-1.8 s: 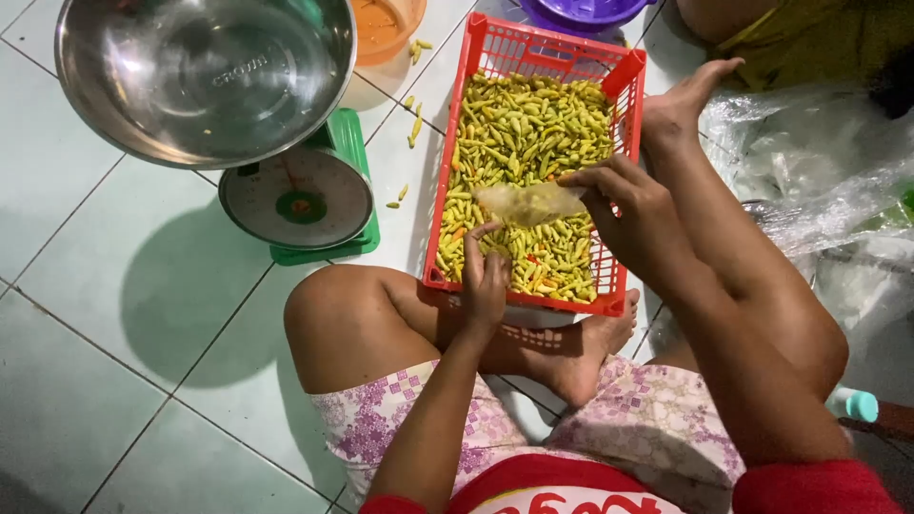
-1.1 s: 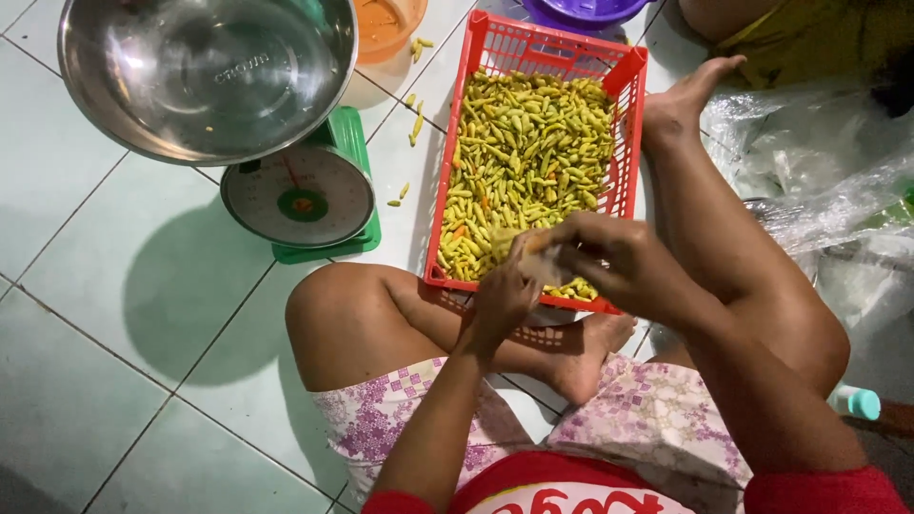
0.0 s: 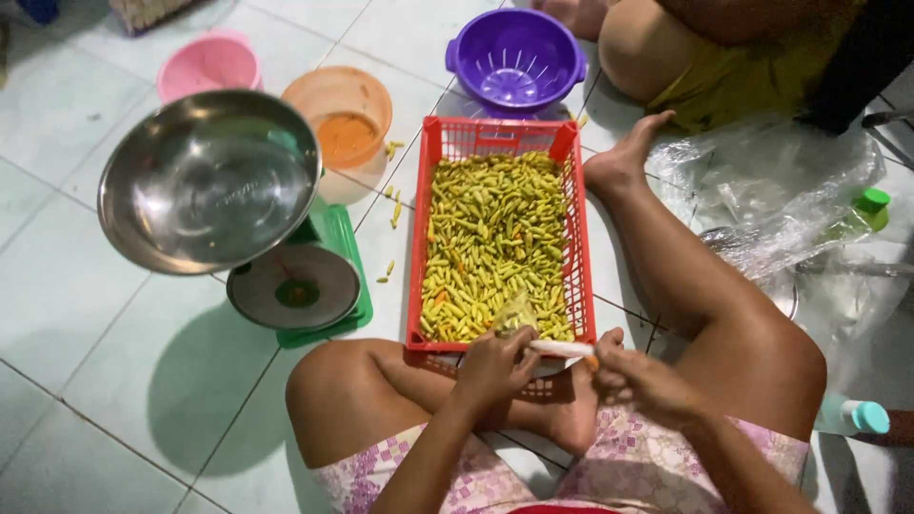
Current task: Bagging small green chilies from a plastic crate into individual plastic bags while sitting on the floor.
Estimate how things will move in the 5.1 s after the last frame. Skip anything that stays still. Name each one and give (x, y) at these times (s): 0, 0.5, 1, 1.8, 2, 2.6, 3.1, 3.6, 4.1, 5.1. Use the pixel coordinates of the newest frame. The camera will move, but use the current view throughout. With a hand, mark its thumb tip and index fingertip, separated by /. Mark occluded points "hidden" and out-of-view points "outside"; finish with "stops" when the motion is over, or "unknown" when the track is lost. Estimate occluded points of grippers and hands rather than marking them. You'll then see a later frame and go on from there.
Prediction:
small clear plastic bag for chilies: (520, 323) (690, 363) (623, 397) (551, 363) (545, 362) (557, 376) (560, 381) (572, 415) (551, 400) (549, 400)
left hand: (532, 353)/(532, 340) (635, 415)/(653, 393) (576, 412)/(591, 399) (535, 379)/(542, 379) (537, 386)/(542, 376) (543, 400)/(545, 384) (550, 405)/(554, 408) (567, 437)/(573, 443) (543, 424)/(553, 424) (532, 416)/(547, 405)
right hand: (609, 345)/(608, 377) (638, 300)/(610, 320) (608, 385)/(592, 365) (546, 396)/(551, 368) (549, 399)/(549, 367) (564, 404)/(553, 374) (564, 412)/(565, 374) (590, 452)/(586, 426) (565, 433)/(568, 393) (553, 440)/(566, 405)

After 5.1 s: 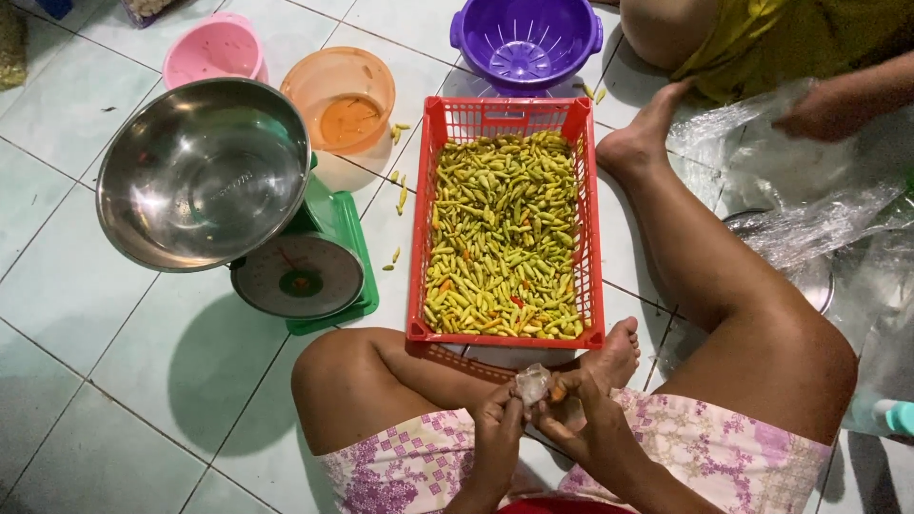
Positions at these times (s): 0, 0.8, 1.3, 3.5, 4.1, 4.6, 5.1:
left hand: (523, 401)/(539, 391) (517, 398)/(522, 396) (532, 401)/(538, 401) (497, 387)/(507, 389) (504, 389)/(515, 392) (502, 379)/(512, 384) (508, 384)/(517, 390)
right hand: (543, 426)/(556, 391) (542, 432)/(557, 418) (553, 418)/(577, 401) unknown

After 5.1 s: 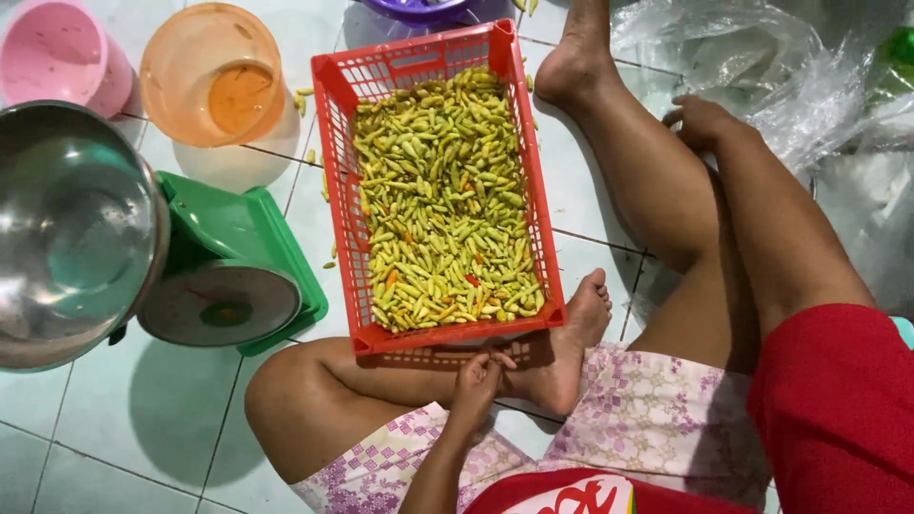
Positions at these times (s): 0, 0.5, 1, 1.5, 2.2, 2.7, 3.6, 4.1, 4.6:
small clear plastic bag for chilies: hidden hidden (503, 215) (391, 287) (394, 312) (397, 310) (399, 346) (402, 335) (402, 336)
left hand: (501, 361)/(511, 366) (508, 365)/(519, 367) (514, 375)/(527, 374) (463, 392)/(452, 357) (435, 387)/(429, 369) (429, 380)/(428, 364) (412, 387)/(417, 405) (428, 381)/(427, 389) (431, 382)/(436, 400)
right hand: (673, 149)/(665, 135) (681, 89)/(678, 82) (549, 325)/(531, 279) (464, 383)/(424, 377) (433, 370)/(424, 363) (435, 386)/(424, 368) (426, 356)/(419, 354) (446, 401)/(436, 391) (435, 295)/(419, 296)

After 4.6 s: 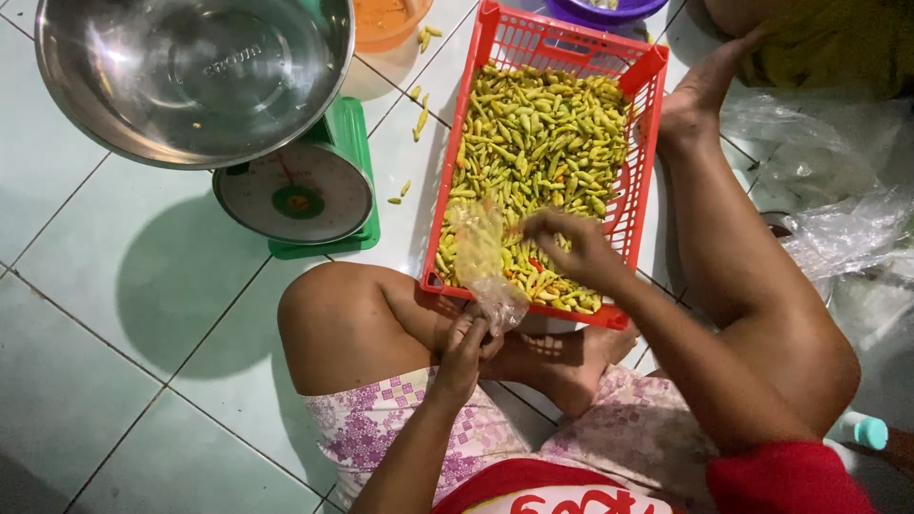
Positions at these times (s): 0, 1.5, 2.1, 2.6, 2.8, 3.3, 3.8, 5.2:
small clear plastic bag for chilies: (486, 266) (532, 218) (513, 220) (526, 245) (525, 241) (519, 248) (522, 246) (513, 242)
handful of green chilies: hidden (584, 231) (564, 233) hidden hidden hidden hidden hidden
left hand: (497, 318)/(498, 335) (557, 267)/(557, 275) (531, 260)/(536, 267) (530, 263)/(541, 266) (526, 262)/(540, 261) (526, 267)/(535, 270) (512, 256)/(514, 268) (518, 260)/(529, 264)
right hand: (531, 240)/(518, 236) (587, 239)/(572, 229) (559, 253)/(551, 237) (571, 240)/(549, 222) (572, 241)/(544, 222) (560, 257)/(535, 215) (518, 146)/(507, 125) (551, 240)/(539, 227)

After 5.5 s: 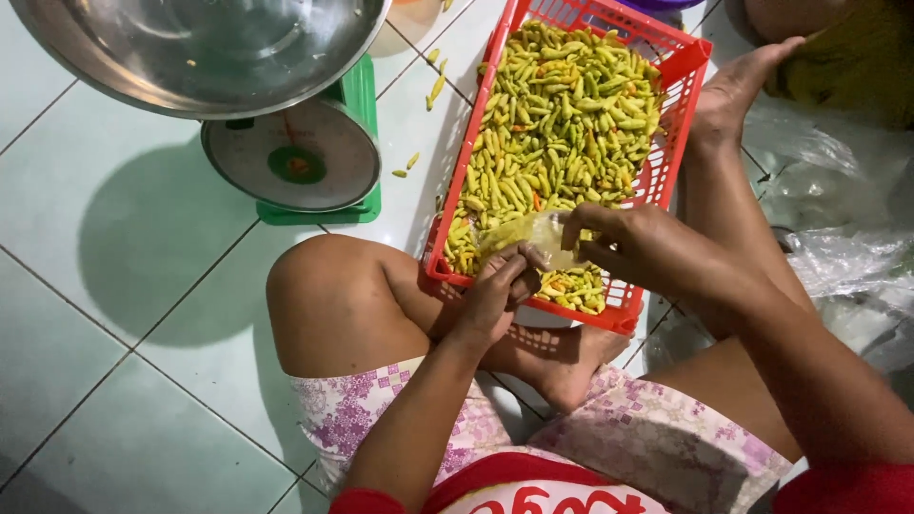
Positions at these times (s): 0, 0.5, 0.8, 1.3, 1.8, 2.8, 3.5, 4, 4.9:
small clear plastic bag for chilies: (528, 238) (537, 240) (532, 241) (535, 240) (519, 239) (552, 242) (550, 242) (533, 242) (542, 235)
handful of green chilies: hidden hidden hidden (628, 175) (573, 229) hidden hidden hidden hidden
right hand: (586, 250)/(568, 240) (564, 113)/(553, 85) (532, 155)/(522, 111) (604, 203)/(603, 182) (571, 253)/(556, 234) (537, 185)/(530, 154) (687, 161)/(652, 136) (879, 11)/(743, 45) (600, 231)/(585, 203)

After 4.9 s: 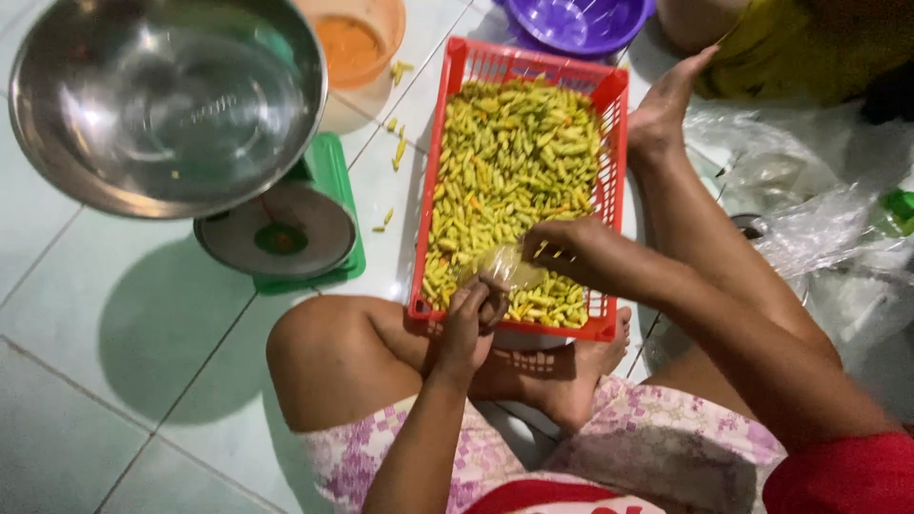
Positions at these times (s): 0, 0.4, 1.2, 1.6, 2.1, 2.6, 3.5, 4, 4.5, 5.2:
small clear plastic bag for chilies: (503, 268) (502, 271) (536, 302) (551, 301) (549, 309) (603, 379) (832, 486) (621, 393) (583, 361) (595, 383)
left hand: (491, 283)/(506, 288) (492, 285)/(506, 295) (549, 323)/(549, 282) (553, 326)/(566, 324) (567, 347)/(580, 342) (601, 409)/(611, 405) (736, 508)/(763, 483) (623, 427)/(645, 432) (581, 395)/(599, 404) (587, 411)/(611, 415)
right hand: (542, 256)/(527, 235) (558, 284)/(518, 218) (566, 312)/(546, 294) (622, 279)/(620, 262) (615, 388)/(611, 378) (723, 438)/(729, 487) (776, 321)/(746, 285) (786, 85)/(723, 79) (607, 412)/(600, 386) (620, 422)/(610, 390)

